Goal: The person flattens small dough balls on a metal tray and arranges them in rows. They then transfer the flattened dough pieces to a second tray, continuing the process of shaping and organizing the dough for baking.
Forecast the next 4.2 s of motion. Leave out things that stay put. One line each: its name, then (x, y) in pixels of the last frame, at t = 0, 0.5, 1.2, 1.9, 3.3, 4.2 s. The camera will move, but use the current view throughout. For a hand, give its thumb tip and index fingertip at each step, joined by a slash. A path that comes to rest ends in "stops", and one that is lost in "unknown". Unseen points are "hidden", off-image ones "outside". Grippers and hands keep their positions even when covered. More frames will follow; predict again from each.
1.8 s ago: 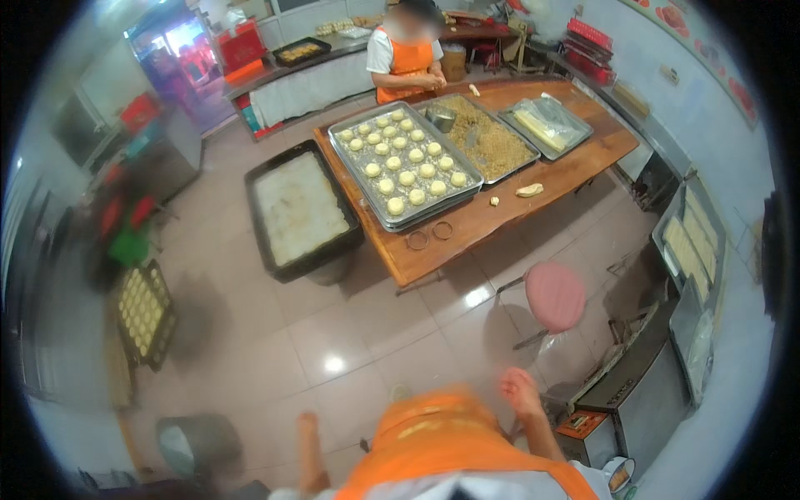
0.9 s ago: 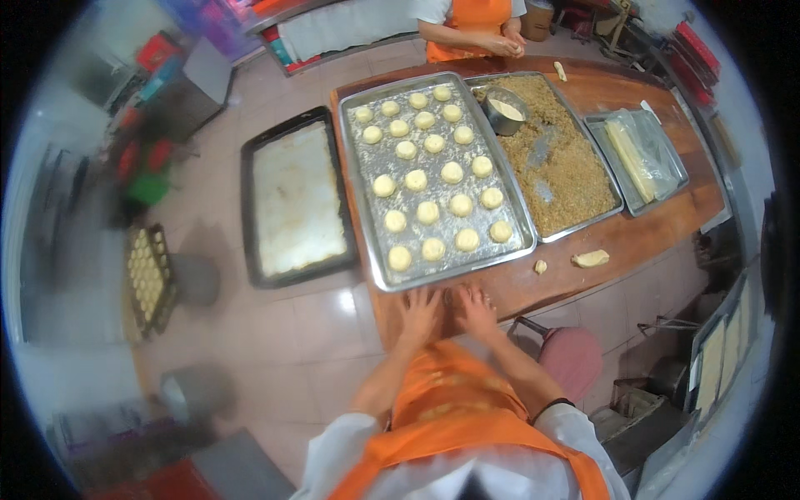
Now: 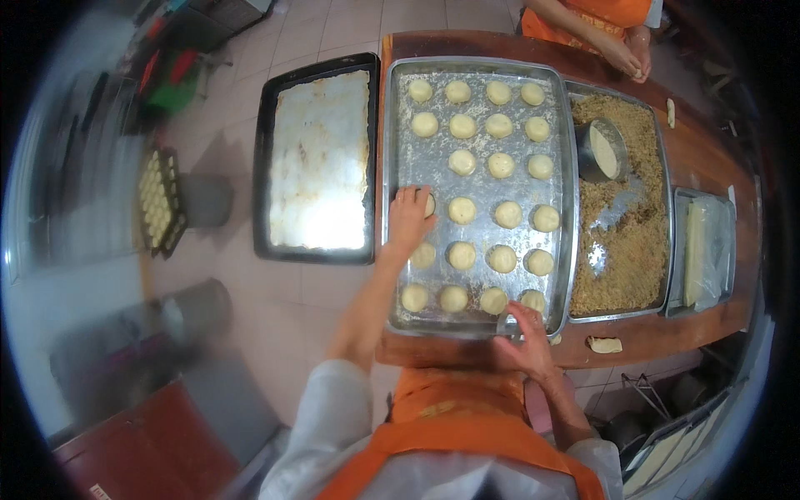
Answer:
metal ring mold: (419, 204) hidden hidden (423, 250) hidden (416, 295)
metal ring mold: (509, 326) (514, 219) (508, 216) (503, 213) hidden (508, 254)
left hand: (433, 218)/(426, 189) (454, 189)/(444, 163) (446, 185)/(426, 159) (433, 269)/(424, 238) (444, 237)/(434, 208) (431, 302)/(424, 274)
right hand: (498, 340)/(508, 308) (505, 234)/(509, 203) (486, 183)/(487, 156) (487, 205)/(496, 167) (474, 227)/(481, 201) (499, 267)/(514, 234)

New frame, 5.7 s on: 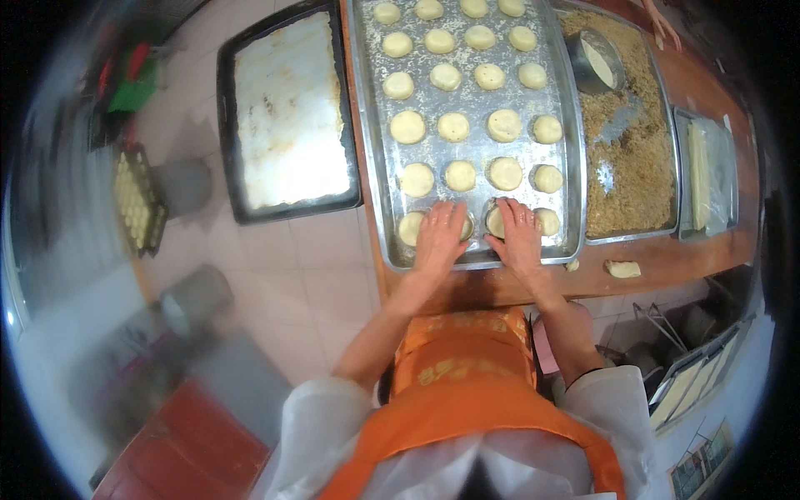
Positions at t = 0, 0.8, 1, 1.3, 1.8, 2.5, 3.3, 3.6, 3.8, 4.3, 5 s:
metal ring mold: (456, 225) (458, 226) (459, 226) (459, 227) (458, 180) hidden (449, 130) hidden hidden hidden (396, 90)
metal ring mold: (501, 221) (545, 225) (545, 225) (545, 224) (545, 223) (548, 181) (544, 183) (543, 183) (546, 181) (544, 155) (539, 119)
left hand: (464, 243)/(462, 203) (495, 245)/(496, 201) (490, 245)/(492, 205) (468, 243)/(462, 205) (475, 194)/(462, 157) (499, 165)/(498, 130) (468, 148)/(456, 110) (488, 106)/(475, 76) (492, 111)/(478, 76) (486, 113)/(472, 77) (418, 102)/(396, 71)
right hand: (491, 238)/(501, 202) (531, 232)/(548, 203) (527, 189)/(538, 163) (523, 184)/(537, 159) (534, 225)/(557, 198) (535, 174)/(550, 146) (530, 155)/(549, 126) (533, 200)/(543, 163) (540, 191)/(550, 153) (523, 105)/(532, 78) (527, 114)/(543, 84)

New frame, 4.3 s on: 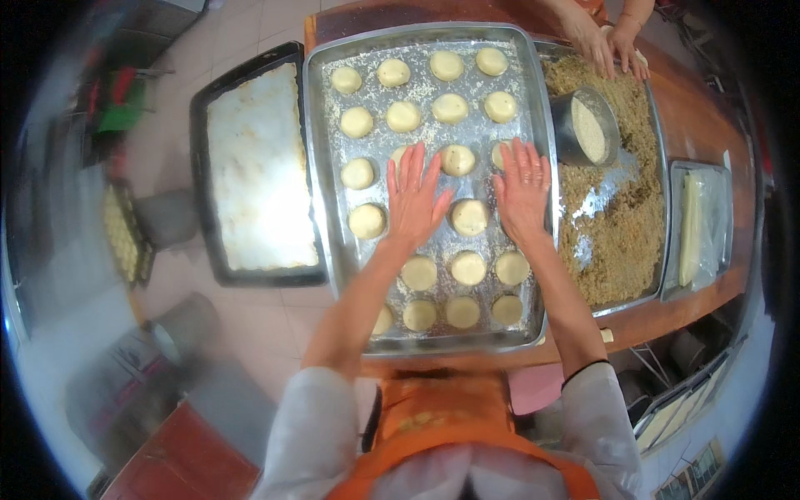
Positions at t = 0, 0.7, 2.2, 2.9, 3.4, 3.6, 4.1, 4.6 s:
metal ring mold: hidden (354, 174) (365, 175) (408, 167) (407, 168) (407, 168) (406, 168) hidden
metal ring mold: (511, 242) (509, 202) hidden (457, 159) (509, 158) (510, 161) hidden hidden
left hand: (450, 198)/(435, 157) (377, 187)/(353, 152) (383, 172)/(361, 139) (424, 185)/(411, 139) (460, 183)/(454, 134) (457, 179)/(450, 131) (424, 181)/(401, 146) (376, 124)/(355, 97)
right hand: (493, 185)/(506, 153) (496, 196)/(517, 160) (416, 134)/(416, 99) (456, 175)/(458, 131) (497, 168)/(503, 133) (484, 116)/(491, 83) (467, 119)/(473, 85) (473, 119)/(482, 87)

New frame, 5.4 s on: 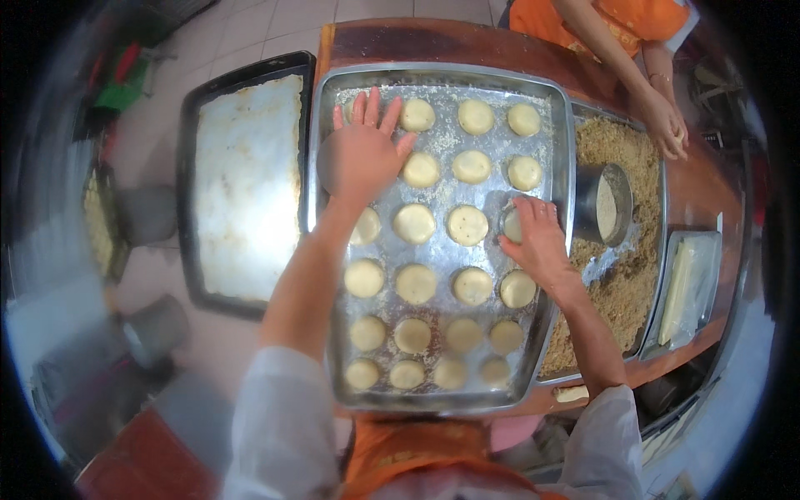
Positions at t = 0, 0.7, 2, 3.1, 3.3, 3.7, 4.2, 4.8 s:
metal ring mold: hidden hidden hidden hidden hidden (366, 117) (416, 124) hidden
metal ring mold: (518, 224) hidden (472, 175) (478, 131) hidden hidden hidden (475, 128)
right hand: (505, 235)/(517, 196) (439, 131)/(450, 97) (436, 129)/(454, 89) (456, 108)/(467, 77) (436, 83)/(442, 51) (433, 84)/(445, 51) (433, 81)/(446, 51) (465, 142)/(466, 106)

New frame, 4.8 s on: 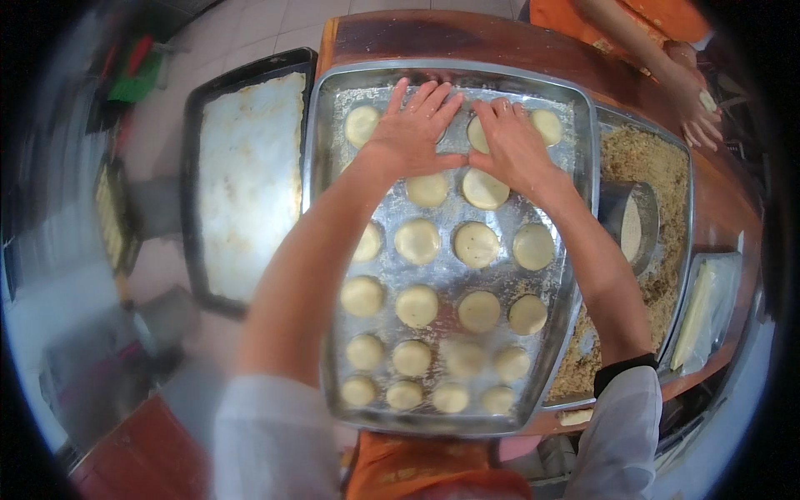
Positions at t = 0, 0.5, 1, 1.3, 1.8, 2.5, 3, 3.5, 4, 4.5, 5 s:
metal ring mold: hidden hidden (421, 132) (418, 126) hidden hidden hidden (429, 183) (366, 365) (387, 429) hidden
metal ring mold: (486, 134) (540, 130) hidden hidden hidden (540, 130) (534, 193) (533, 194) (532, 195) (529, 185) (443, 442)
left hand: (460, 160)/(454, 93) (457, 155)/(450, 95) (449, 151)/(444, 94) (433, 152)/(426, 102) (475, 162)/(458, 115) unknown
right hand: (475, 150)/(477, 110) (530, 145)/(537, 108) (497, 73)/(512, 40) (496, 72)/(513, 41) (495, 72)/(512, 41) (530, 132)/(541, 93) (511, 153)/(527, 113) unknown

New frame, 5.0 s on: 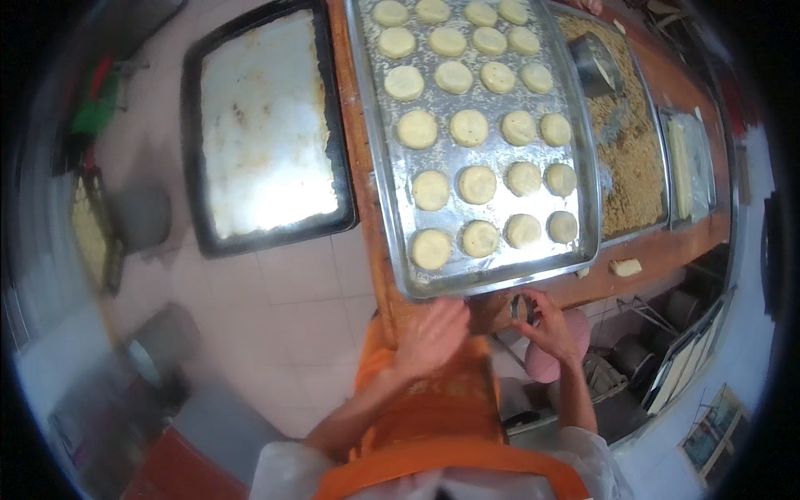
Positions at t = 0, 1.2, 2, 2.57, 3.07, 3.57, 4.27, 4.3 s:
metal ring mold: (524, 309) hidden hidden (441, 305) hidden hidden hidden hidden
round dough piece: (430, 249) (234, 230) (227, 222) (219, 225) stops
round dough piece: (480, 239) (305, 221) (248, 220) stops
round dough piece: (430, 190) (430, 190) (430, 190) (427, 192) (326, 224) (294, 213) hidden hidden
round dough piece: (522, 231) (522, 231) (522, 231) (477, 249) (436, 262) (326, 204) (313, 198) (313, 198)
left hand: (458, 329)/(459, 307) (247, 238)/(242, 214) (241, 240)/(231, 211) (428, 207)/(445, 193) (332, 237)/(334, 217) (297, 233)/(295, 201) (298, 196)/(294, 165) (315, 187)/(316, 156)
right hand: (517, 322)/(524, 292) (302, 235)/(298, 211) (251, 236)/(256, 206) (476, 263)/(484, 223) (422, 268)/(443, 234) (324, 225)/(323, 194) (356, 207)/(355, 176) (395, 206)/(397, 171)

